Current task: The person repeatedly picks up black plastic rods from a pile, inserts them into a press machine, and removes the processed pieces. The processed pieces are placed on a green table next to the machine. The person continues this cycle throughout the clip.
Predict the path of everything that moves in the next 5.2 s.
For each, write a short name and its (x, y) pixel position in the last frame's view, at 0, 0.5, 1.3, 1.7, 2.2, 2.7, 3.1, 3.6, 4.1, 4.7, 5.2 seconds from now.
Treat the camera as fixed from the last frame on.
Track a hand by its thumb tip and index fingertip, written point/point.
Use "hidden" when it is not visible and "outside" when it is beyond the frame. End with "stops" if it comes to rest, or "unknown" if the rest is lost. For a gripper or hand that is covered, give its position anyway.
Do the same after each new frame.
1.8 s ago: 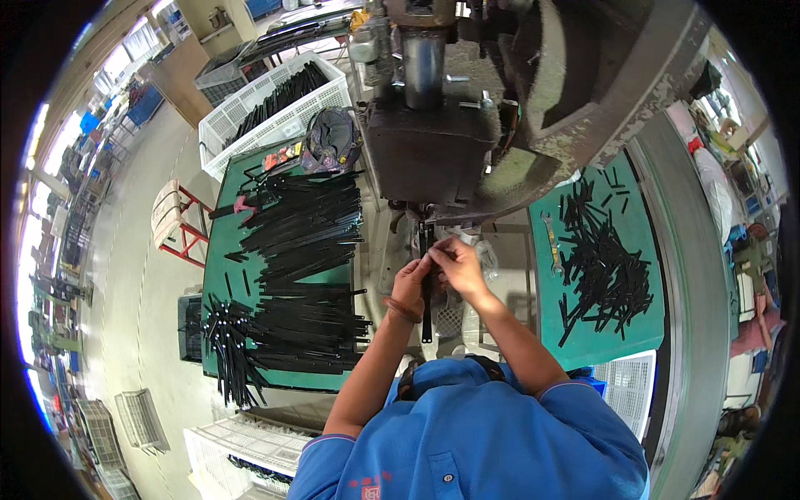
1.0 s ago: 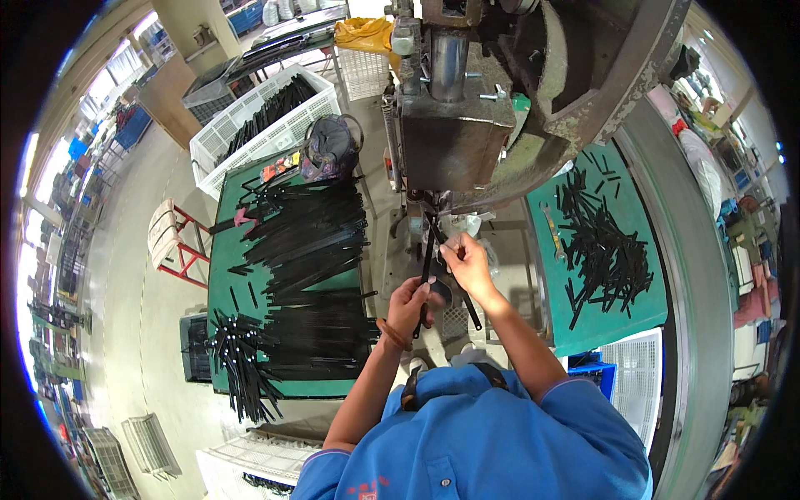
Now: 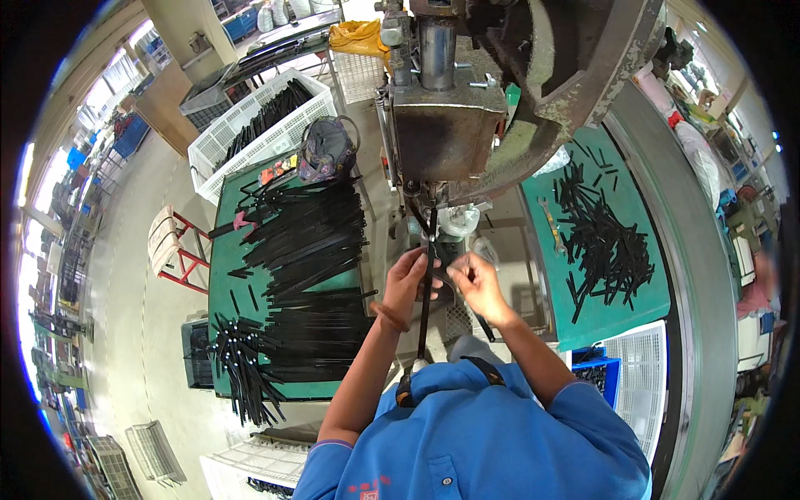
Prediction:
pair of long black rods: (429, 278) (429, 277) (421, 281) (424, 290) (424, 289) (430, 278) (431, 275) (428, 275) (433, 266) (381, 315) (385, 322)
short black link strip: (572, 291) (572, 291) (572, 291) (575, 279) (566, 272) (451, 233) (435, 225) (447, 239) (457, 224) (386, 266) (390, 273)
short black link strip: hidden hidden hidden hidden (565, 277) (453, 243) (445, 244) (500, 273) (503, 260) (452, 234) (447, 224)
left hand: (425, 257)/(431, 254) (429, 257)/(434, 263) (418, 258)/(423, 264) (416, 260)/(421, 266) (418, 264)/(423, 267) (428, 262)/(435, 265) (431, 259)/(437, 264) (429, 258)/(437, 265) (435, 253)/(442, 258) (373, 299)/(381, 301) (378, 306)/(387, 308)
right hand: (450, 271)/(456, 272) (460, 270)/(463, 267) (415, 210)/(417, 211) (564, 282)/(575, 279) (567, 272)/(570, 273) (450, 235)/(451, 236) (445, 233)/(446, 239) (511, 262)/(508, 265) (514, 250)/(511, 257) (473, 227)/(472, 228) (464, 225)/(459, 230)

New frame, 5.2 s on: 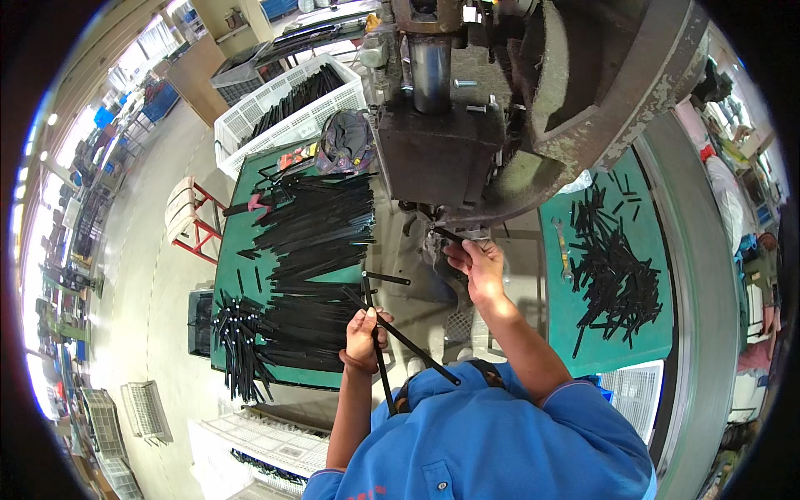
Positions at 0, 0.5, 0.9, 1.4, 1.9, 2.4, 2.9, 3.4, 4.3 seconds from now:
pair of long black rods: (376, 325) (388, 310) (451, 280) (451, 280) (448, 286) (453, 285) (335, 339) (285, 401) (240, 345)
short black link strip: (388, 278) (407, 261) (485, 249) (477, 250) (474, 253) (478, 251) (324, 302) (258, 373) hidden
short black link strip: (451, 236) (424, 254) (423, 252) (423, 253) (420, 252) (423, 246) (328, 334) (254, 402) hidden
left hand: (371, 309)/(381, 311) (387, 293)/(397, 296) (456, 270)/(463, 277) (453, 268)/(461, 274) (452, 274)/(459, 275) (457, 269)/(465, 269) (326, 322)/(331, 316) (283, 398)/(288, 382) (245, 336)/(235, 330)
right hand: (468, 240)/(462, 244) (432, 291)/(433, 298) (464, 318)/(459, 309) (465, 312)/(456, 309) (463, 311)/(455, 315) (469, 308)/(463, 319) (363, 352)/(359, 336) (367, 289)/(366, 279) (371, 290)/(369, 284)

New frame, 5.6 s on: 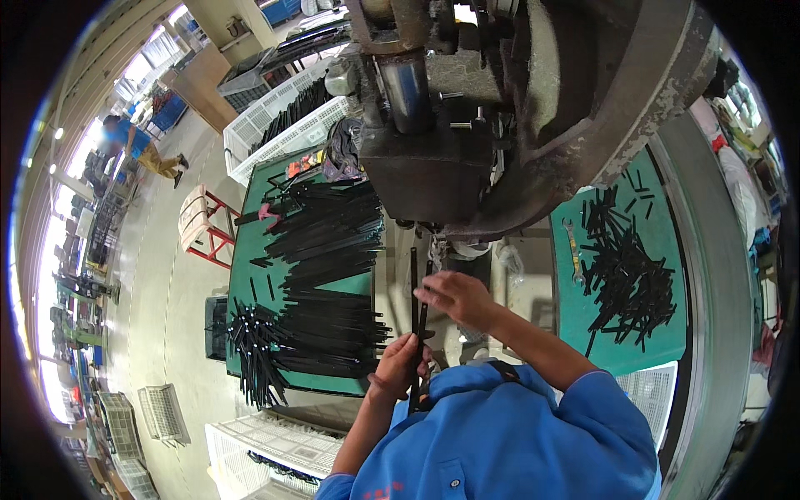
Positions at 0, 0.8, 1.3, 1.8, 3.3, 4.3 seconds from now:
pair of long black rods: (416, 319) (440, 296) (438, 298) (440, 294) (436, 283) (431, 296)
left hand: (413, 336)/(425, 339) (436, 275)/(451, 274) (437, 282)/(448, 285) (440, 281)/(453, 283) (426, 292)/(439, 294) (433, 275)/(440, 280)
right hand: (443, 297)/(428, 288) (477, 214)/(474, 201) (444, 244)/(443, 236) (449, 234)/(458, 246) (453, 287)/(456, 292) (461, 331)/(463, 330)

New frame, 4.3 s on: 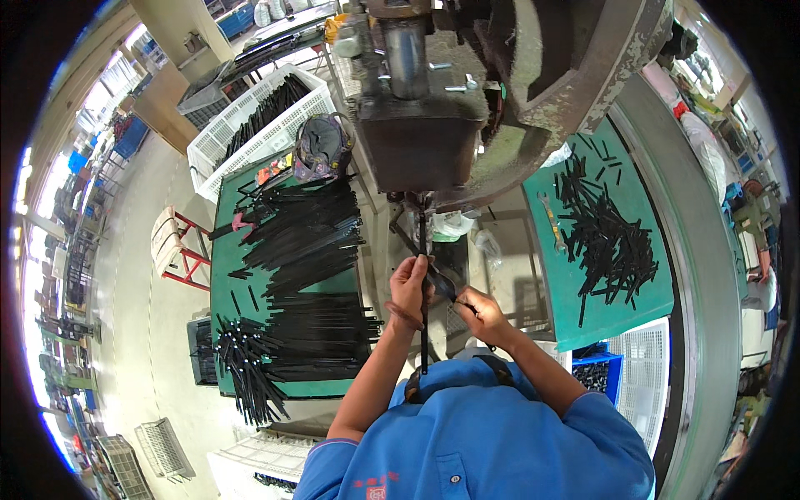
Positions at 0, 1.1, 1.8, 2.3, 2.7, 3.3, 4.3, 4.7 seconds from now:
pair of long black rods: (424, 278) (413, 279) (412, 289) (419, 291) (413, 290) (427, 278) (428, 275) (406, 280)
short black link strip: hidden hidden hidden (613, 252) (605, 250) (435, 220) (448, 234) (430, 228)
short black link strip: hidden hidden hidden hidden hidden (443, 226) (480, 282) (463, 266)
left hand: (423, 257)/(430, 262) (411, 261)/(418, 268) (406, 265)/(412, 269) (409, 269)/(415, 274) (408, 268)/(412, 273) (424, 260)/(431, 266) (427, 259)/(434, 264) (403, 265)/(412, 270)
right hand: (459, 308)/(461, 307) (409, 217)/(415, 223) (603, 228)/(607, 231) (610, 255)/(611, 256) (600, 245)/(603, 249) (434, 226)/(443, 225) (476, 266)/(485, 275) (458, 251)/(466, 259)

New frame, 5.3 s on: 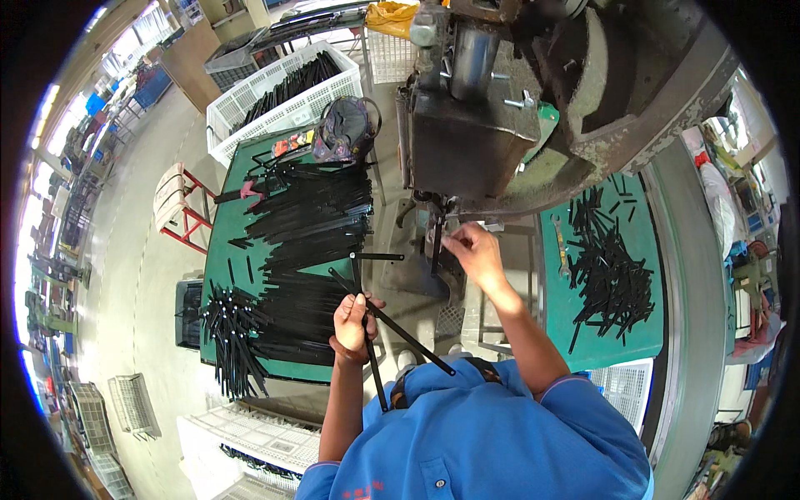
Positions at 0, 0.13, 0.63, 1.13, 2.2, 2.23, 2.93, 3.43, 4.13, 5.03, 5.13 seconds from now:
pair of long black rods: (365, 307) (368, 309) (424, 284) (453, 276) (442, 279) (430, 281) (284, 392) (240, 351) (236, 339) hidden hidden
short black link strip: (379, 256) (382, 256) (462, 242) (487, 236) (478, 233) (465, 234) (271, 345) hidden hidden hidden hidden
short black link strip: (436, 247) (435, 250) (429, 253) (417, 241) (399, 235) (387, 239) (238, 386) hidden hidden hidden hidden
pair of long black rods: hidden hidden hidden hidden hidden hidden hidden hidden (328, 287) (351, 278) (358, 279)
left hand: (361, 296)/(368, 300) (363, 297)/(371, 300) (426, 277)/(435, 279) (457, 262)/(463, 267) (446, 270)/(443, 267) (434, 274)/(429, 269) (279, 393)/(284, 372) (243, 353)/(245, 342) (242, 335)/(228, 328) (344, 340)/(327, 327) (352, 314)/(332, 293)
right hand: (442, 237)/(451, 237) (440, 225)/(451, 223) (480, 223)/(478, 236) (472, 307)/(462, 310) (453, 312)/(442, 308) (439, 315)/(431, 308) (351, 286)/(352, 275) (358, 287)/(359, 277) (366, 285)/(371, 279) (382, 270)/(386, 270) (399, 272)/(403, 272)

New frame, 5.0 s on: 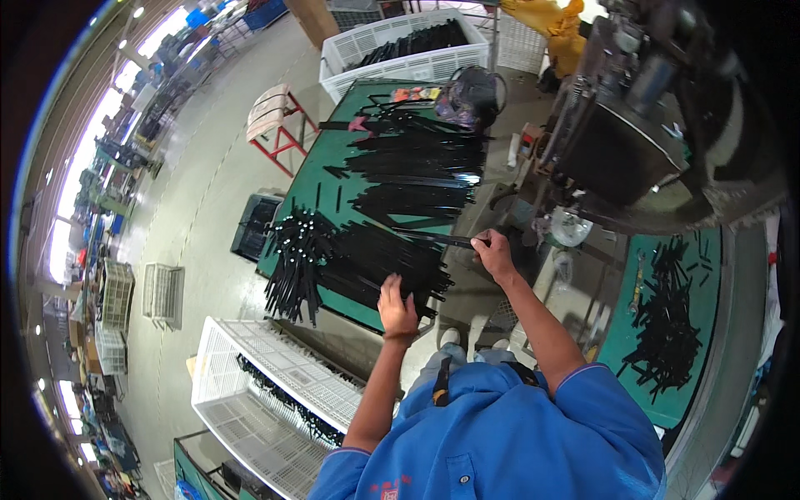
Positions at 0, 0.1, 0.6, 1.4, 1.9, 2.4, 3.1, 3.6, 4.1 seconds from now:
pair of long black rods: (440, 239) (449, 242) (516, 268) (528, 265) (526, 263) (529, 265) (533, 270) (531, 263) (536, 261)
left hand: (413, 297)/(402, 278) (432, 274)/(421, 246) (533, 276)/(537, 276) (537, 232)/(546, 238) (540, 238)/(547, 241) (541, 238)/(546, 245) (535, 245)/(538, 253) (530, 256)/(534, 259) (534, 262)/(533, 271)
right hand: (473, 241)/(476, 242) (491, 248)/(494, 250) (556, 217)/(559, 207) (558, 220)/(559, 218) (547, 207)/(547, 211) (567, 221)/(566, 226) (553, 227)/(556, 230) (547, 224)/(551, 226) (550, 232)/(555, 235)

